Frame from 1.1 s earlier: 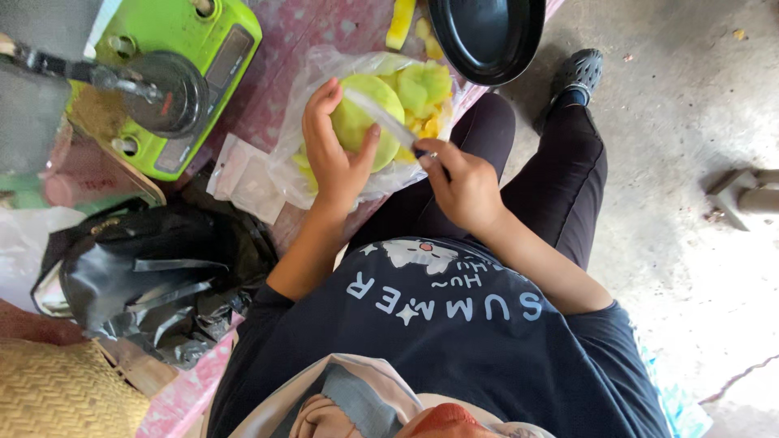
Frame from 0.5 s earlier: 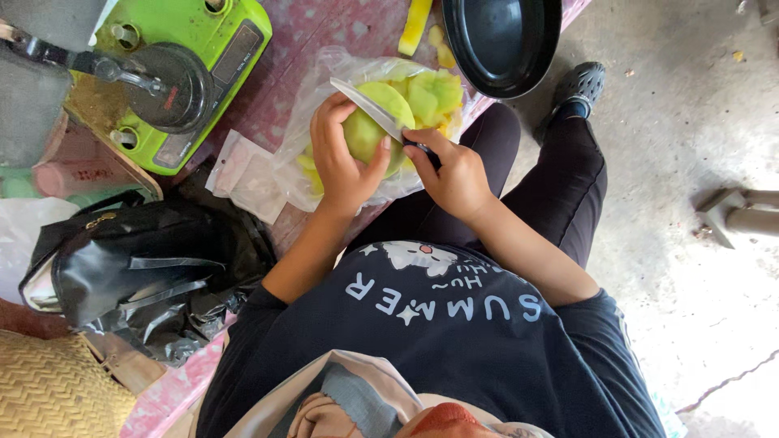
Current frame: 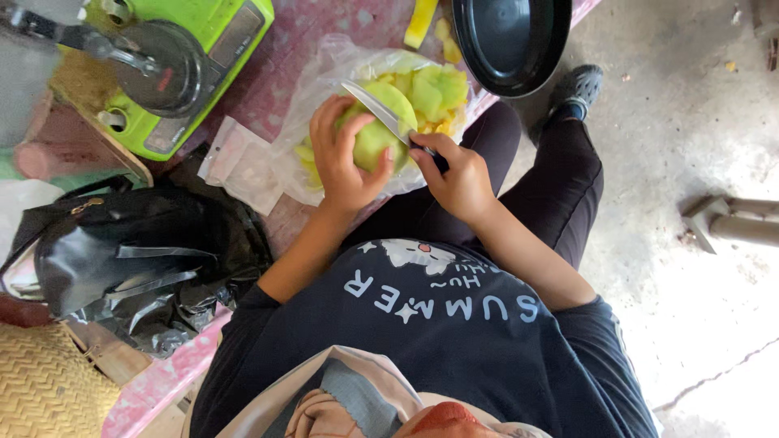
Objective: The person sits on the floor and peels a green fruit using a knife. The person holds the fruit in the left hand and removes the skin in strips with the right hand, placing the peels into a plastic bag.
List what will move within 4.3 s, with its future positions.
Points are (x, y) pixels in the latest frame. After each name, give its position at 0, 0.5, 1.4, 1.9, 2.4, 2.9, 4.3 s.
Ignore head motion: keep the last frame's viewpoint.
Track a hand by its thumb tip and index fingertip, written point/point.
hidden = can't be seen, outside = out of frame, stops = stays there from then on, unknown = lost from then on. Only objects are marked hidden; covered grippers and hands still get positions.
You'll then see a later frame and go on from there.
kitchen knife with black handle: (392, 123) (404, 132) (372, 127) (375, 114) (369, 111) (373, 126) (405, 145)
small green fruit slice: hidden hidden (371, 126) (364, 108) (356, 122) (322, 172) hidden
left hand: (388, 146)/(368, 115) (384, 150)/(366, 121) (365, 133)/(363, 115) (346, 123)/(344, 117) (352, 136)/(347, 132) (333, 163)/(320, 159) (409, 157)/(367, 108)
right hand: (414, 156)/(418, 139) (427, 161)/(430, 147) (402, 162)/(397, 140) (401, 146)/(411, 117) (395, 146)/(409, 110) (384, 157)/(413, 109) (427, 170)/(423, 157)

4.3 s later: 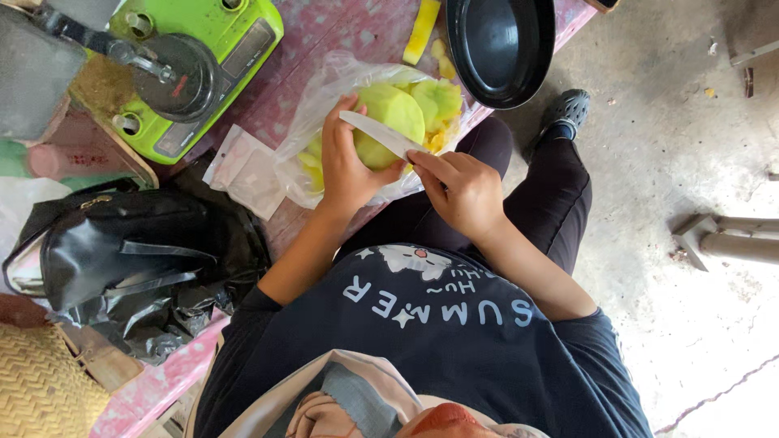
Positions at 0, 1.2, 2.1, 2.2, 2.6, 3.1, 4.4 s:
kitchen knife with black handle: (397, 144) (411, 117) (398, 133) (392, 127) (420, 137) (424, 136) (422, 125)
round peeled green fruit: (386, 125) (389, 132) (390, 134) (391, 136) stops
left hand: (402, 158)/(361, 109) (410, 160)/(375, 128) (405, 154)/(374, 122) (406, 154)/(375, 122) (403, 152)/(376, 118) (398, 154)/(369, 124) (400, 166)/(374, 139)
right hand: (418, 168)/(414, 154) (430, 145)/(431, 133) (419, 157)/(419, 147) (411, 149)/(413, 138) (438, 159)/(439, 149) (441, 150)/(438, 146) (435, 136)/(431, 136)

